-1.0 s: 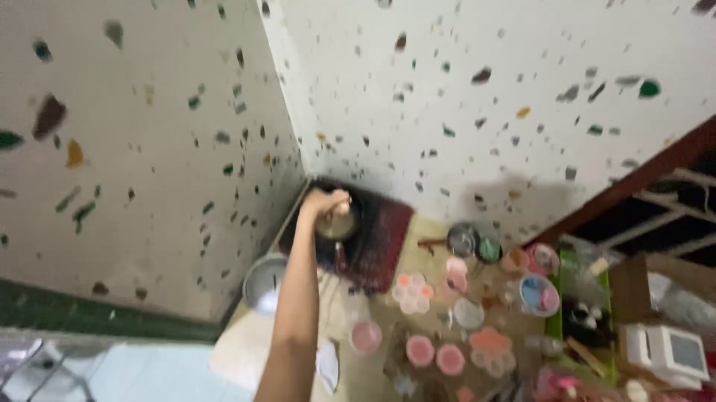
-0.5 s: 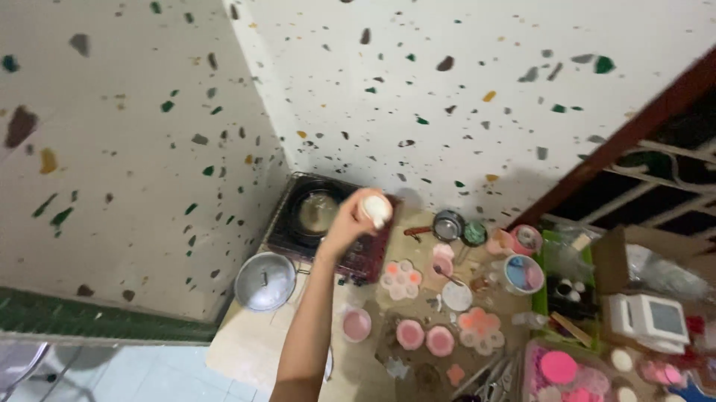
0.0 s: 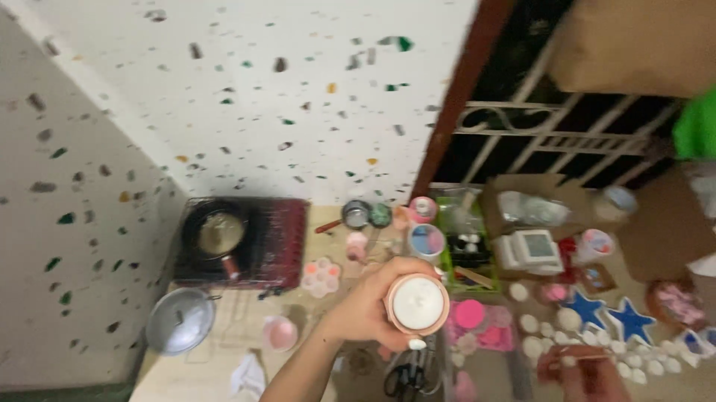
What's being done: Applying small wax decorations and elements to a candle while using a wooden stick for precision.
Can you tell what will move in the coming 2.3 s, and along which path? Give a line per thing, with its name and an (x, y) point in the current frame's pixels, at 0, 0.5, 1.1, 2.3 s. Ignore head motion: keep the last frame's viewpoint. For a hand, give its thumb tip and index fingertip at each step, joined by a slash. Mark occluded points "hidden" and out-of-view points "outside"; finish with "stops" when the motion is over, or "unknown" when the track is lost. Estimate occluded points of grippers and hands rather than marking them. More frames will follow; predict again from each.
white candle in a pink jar: (417, 304) (660, 385) outside outside
left hand: (420, 342)/(430, 272) outside/(656, 345) outside outside/(715, 391)

